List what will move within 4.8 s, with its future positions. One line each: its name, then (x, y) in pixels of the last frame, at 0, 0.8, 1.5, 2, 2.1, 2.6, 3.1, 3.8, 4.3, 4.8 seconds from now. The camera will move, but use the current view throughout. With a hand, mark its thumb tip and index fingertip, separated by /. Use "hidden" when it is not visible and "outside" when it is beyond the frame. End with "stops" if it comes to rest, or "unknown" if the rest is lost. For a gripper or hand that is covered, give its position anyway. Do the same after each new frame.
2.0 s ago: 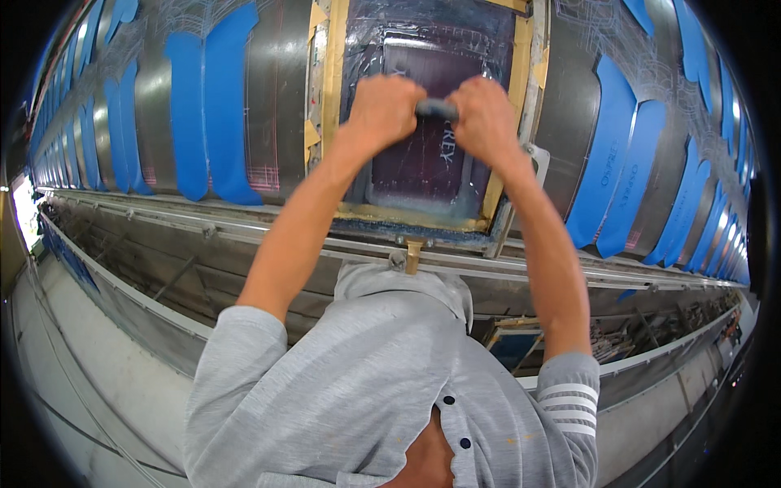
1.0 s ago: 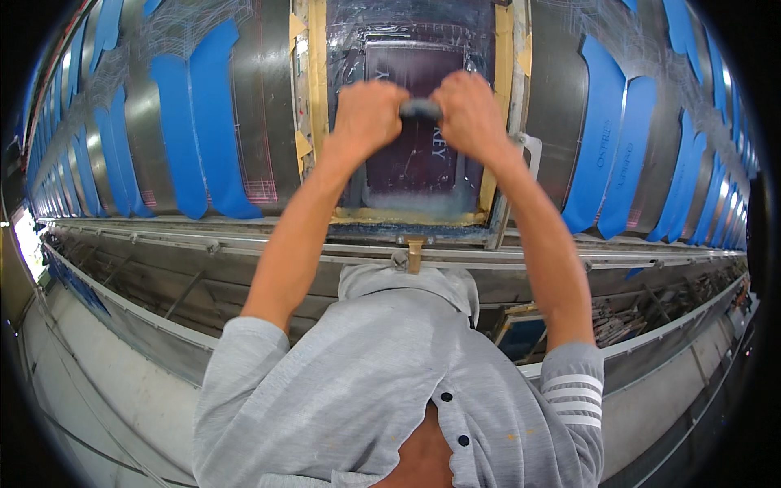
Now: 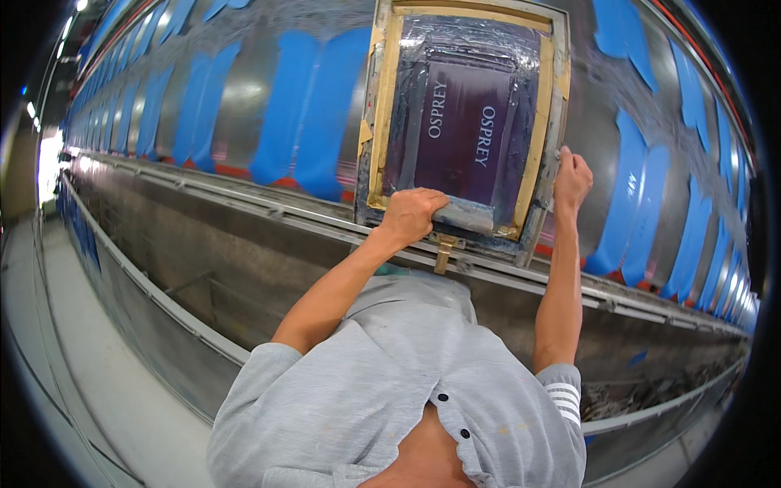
dark-handled printing squeegee: (449, 211) (331, 195) (368, 73) (348, 116) (336, 153) (368, 61) (330, 178) (356, 98) (342, 133) (352, 100)
Osprey screen printing frame: (461, 120) (340, 109) stops
left hand: (419, 208)/(438, 197) (312, 196)/(325, 185) (343, 75)/(354, 70) (331, 115)/(340, 113) (321, 151)/(330, 147) (346, 63)/(354, 61) (314, 173)/(329, 167) (336, 97)/(349, 93) (323, 132)/(333, 129) (334, 101)/(343, 98)
right hand: (560, 146)/(557, 160) (447, 123)/(449, 138) (411, 77)/(427, 66) (365, 121)/(365, 118) (352, 156)/(351, 152) (383, 71)/(386, 67) (347, 180)/(346, 173) (373, 100)/(372, 96) (361, 138)/(360, 133) (369, 103)/(367, 100)

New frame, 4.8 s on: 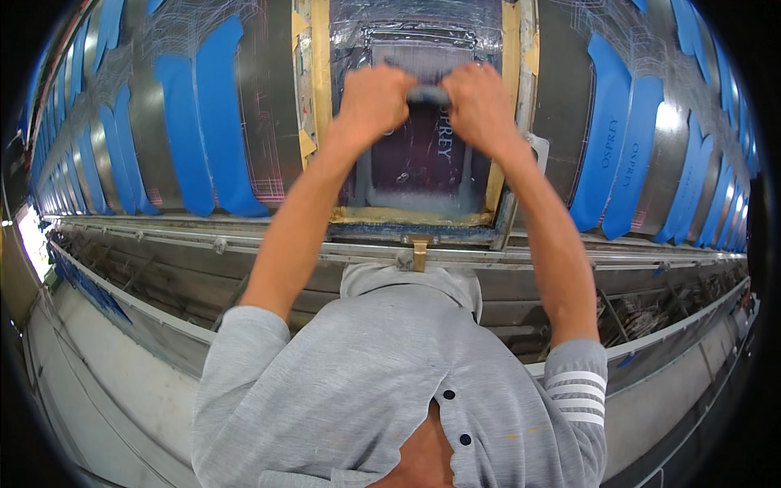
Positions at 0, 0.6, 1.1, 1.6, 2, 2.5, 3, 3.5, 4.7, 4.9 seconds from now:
dark-handled printing squeegee: (427, 94) (417, 202) (335, 198) (251, 211) (257, 200) (246, 64) (250, 152) (250, 82) (239, 79) (245, 161)
Osprey screen printing frame: (417, 111) (417, 111) (316, 100) (231, 131) (236, 125) stops
left hand: (399, 97)/(408, 89) (391, 207)/(408, 194) (312, 209)/(322, 192) (231, 216)/(241, 203) (240, 210)/(247, 196) (218, 73)/(231, 57) (234, 156)/(243, 146) (230, 97)/(239, 83) (225, 88)/(236, 72) (228, 160)/(243, 148)
right hand: (455, 100)/(450, 94) (526, 125)/(541, 122) (463, 102)/(461, 115) (344, 108)/(356, 127) (346, 102)/(360, 120) (248, 73)/(267, 46) (270, 153)/(264, 147) (267, 83)/(269, 81) (259, 81)/(261, 77) (266, 164)/(265, 156)

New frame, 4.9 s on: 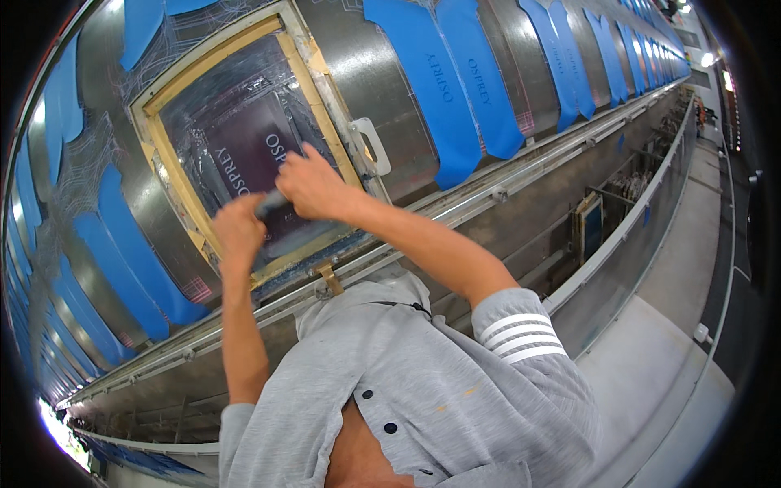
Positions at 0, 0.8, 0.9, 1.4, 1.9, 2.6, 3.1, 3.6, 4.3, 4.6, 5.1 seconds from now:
dark-handled printing squeegee: (271, 204) (249, 129) (263, 168) (301, 243) (306, 236) (305, 241) (267, 180) (240, 89) (266, 159) (237, 97) (292, 229)
left hand: (250, 212)/(261, 193) (226, 145)/(235, 131) (242, 181)/(251, 165) (285, 257)/(292, 239) (290, 253)/(295, 233) (288, 261)/(292, 243) (253, 197)/(258, 180) (220, 110)/(227, 95) (245, 176)/(251, 164) (220, 119)/(228, 107) (273, 237)/(282, 221)
right hand: (297, 195)/(292, 188) (273, 116)/(267, 115) (288, 155)/(280, 152) (331, 143)/(342, 119) (363, 103)/(372, 114) (361, 108)/(364, 117) (357, 112)/(361, 117) (254, 90)/(253, 78) (284, 154)/(281, 150) (258, 94)/(256, 92) (310, 219)/(303, 211)

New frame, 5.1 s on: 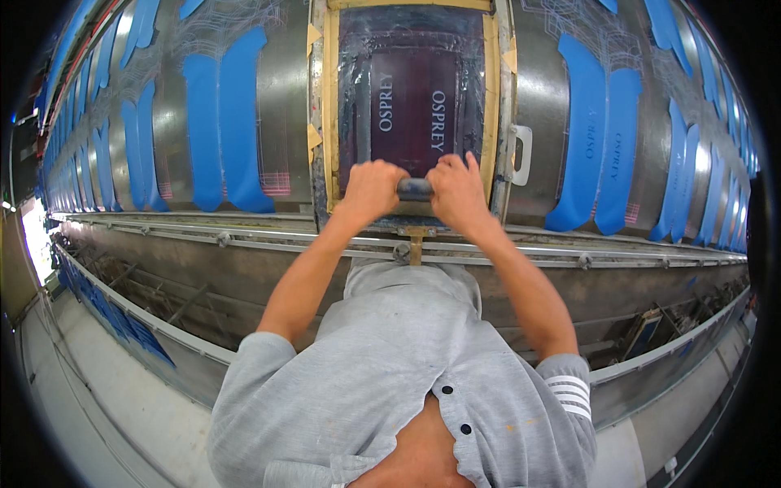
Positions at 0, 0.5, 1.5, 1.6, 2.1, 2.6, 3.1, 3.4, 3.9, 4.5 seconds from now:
dark-handled printing squeegee: (414, 188) (424, 72) (423, 73) (418, 131) (415, 199) (367, 197) (282, 188) (281, 185) (259, 202) (249, 209)
Osprey screen printing frame: (411, 107) (411, 107) (411, 107) (411, 107) (411, 107) (358, 98) (275, 109) (278, 106) (283, 99) (277, 99)
left hand: (391, 186)/(407, 175) (397, 75)/(406, 72) (396, 75)/(407, 72) (394, 132)/(406, 126) (390, 201)/(406, 189) (339, 201)/(355, 185) (261, 193)/(275, 179) (258, 190)/(273, 176) (238, 206)/(253, 189) (241, 210)/(248, 193)
right hand: (437, 188)/(434, 178) (442, 79)/(444, 72) (445, 74)/(441, 71) (442, 134)/(438, 125) (512, 128)/(526, 123) (487, 104)/(486, 118) (375, 105)/(381, 120) (372, 104)/(377, 116) (346, 120)/(358, 105) (337, 130)/(349, 110)

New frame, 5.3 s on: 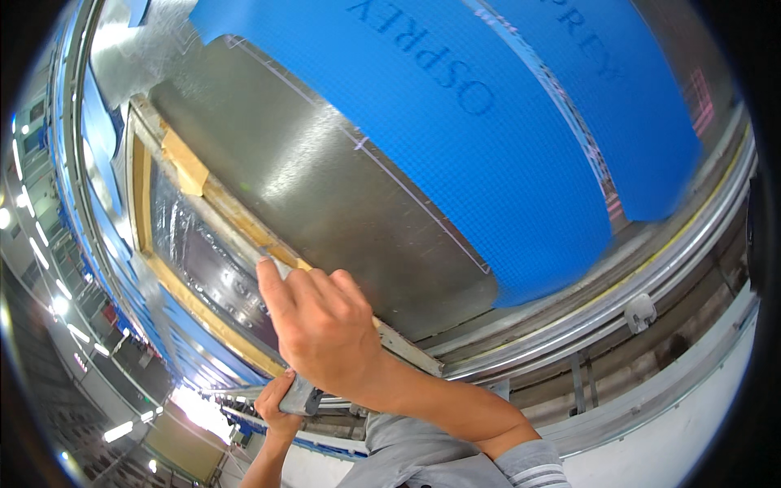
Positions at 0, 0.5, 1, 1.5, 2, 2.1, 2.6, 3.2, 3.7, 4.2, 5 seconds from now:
dark-handled printing squeegee: (303, 394) (310, 385) (319, 375) (326, 357) (300, 335) (255, 294) (166, 235) (318, 357) (196, 239) (303, 346) (318, 367)
Osprey screen printing frame: (222, 271) (240, 280) (240, 273) (251, 287) (256, 272) (260, 261) (224, 317) stops
left hand: (301, 390)/(291, 376) (305, 388)/(295, 373) (304, 392)/(299, 371) (314, 376)/(308, 358) (301, 351)/(289, 338) (258, 313)/(246, 295) (178, 245)/(180, 226) (307, 358)/(309, 344) (200, 262)/(199, 243) (292, 347)/(296, 337) (312, 369)/(307, 357)
right hand: (290, 299)/(269, 260) (294, 290)/(264, 249) (288, 276)/(278, 258) (289, 242)/(296, 225) (307, 214)/(314, 194) (315, 211)/(323, 191) (158, 247)/(143, 223) (324, 356)/(320, 350) (198, 236)/(201, 229) (308, 341)/(301, 334) (329, 366)/(320, 363)

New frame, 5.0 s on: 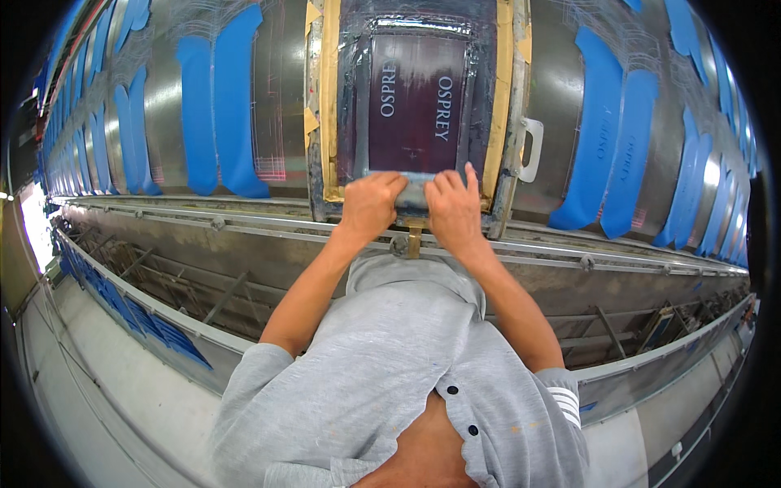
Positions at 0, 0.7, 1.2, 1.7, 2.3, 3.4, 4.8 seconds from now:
dark-handled printing squeegee: (412, 192) (427, 53) (414, 191) (403, 193) (206, 120) (242, 113) (249, 45)
Osprey screen printing frame: (416, 98) (416, 98) (416, 98) (397, 85) (260, 95) (262, 94) (249, 106)
left hand: (388, 192)/(405, 178) (395, 60)/(411, 50) (388, 196)/(404, 182) (371, 194)/(385, 178) (208, 143)/(207, 134) (231, 126)/(236, 115) (231, 56)/(244, 47)
right hand: (435, 194)/(432, 187) (452, 60)/(450, 54) (457, 174)/(472, 150) (533, 97)/(528, 108) (349, 93)/(352, 104) (347, 94)/(357, 95) (260, 47)/(262, 45)

